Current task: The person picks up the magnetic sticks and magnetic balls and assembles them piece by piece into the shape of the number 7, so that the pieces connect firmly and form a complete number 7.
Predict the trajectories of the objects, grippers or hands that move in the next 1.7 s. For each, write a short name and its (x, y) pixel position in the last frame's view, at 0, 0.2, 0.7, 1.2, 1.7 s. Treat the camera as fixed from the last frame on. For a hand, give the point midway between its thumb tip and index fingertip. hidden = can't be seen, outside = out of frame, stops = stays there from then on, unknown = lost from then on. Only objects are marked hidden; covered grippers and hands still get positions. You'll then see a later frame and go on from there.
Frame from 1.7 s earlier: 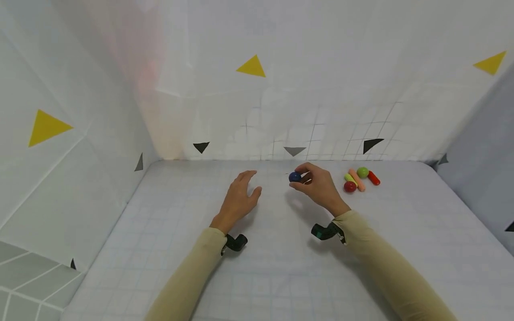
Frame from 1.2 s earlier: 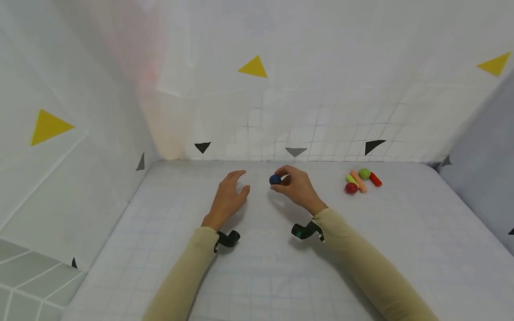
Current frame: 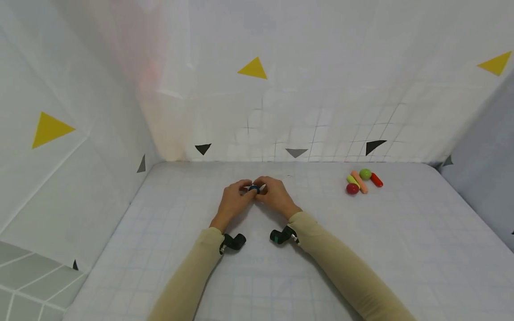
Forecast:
right hand: (259, 190) (260, 191) (280, 190) (297, 185) (310, 176)

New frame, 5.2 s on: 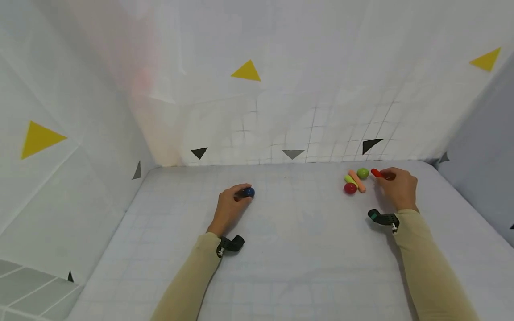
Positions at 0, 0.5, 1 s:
short red magnetic stick: (379, 174) (371, 167) (359, 163)
right hand: (384, 176) (379, 168) (368, 165)

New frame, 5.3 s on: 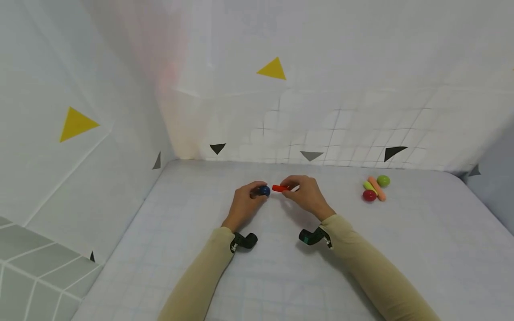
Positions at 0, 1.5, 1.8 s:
right hand: (287, 190) (294, 189) (305, 185)

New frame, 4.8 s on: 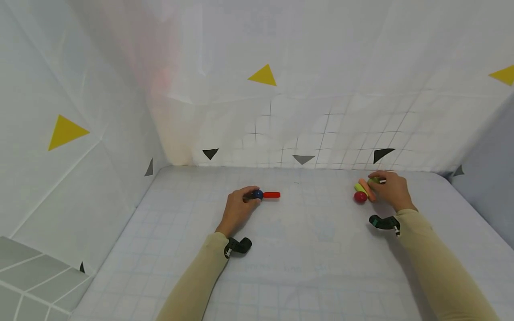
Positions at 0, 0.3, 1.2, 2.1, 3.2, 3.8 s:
green magnetic ball: (373, 182) (375, 182) (379, 182) (374, 176) (353, 175) (343, 174)
right hand: (375, 180) (377, 182) (383, 181) (376, 176) (356, 172) (345, 173)

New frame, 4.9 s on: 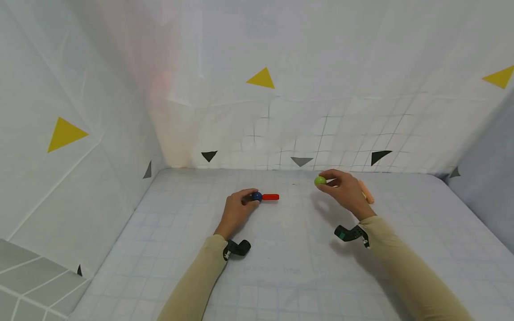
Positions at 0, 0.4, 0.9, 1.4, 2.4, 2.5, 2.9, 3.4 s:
green magnetic ball: (320, 181) (313, 184) (304, 188) (297, 191) (288, 197) stops
right hand: (324, 182) (317, 185) (308, 188) (301, 191) (293, 197) stops

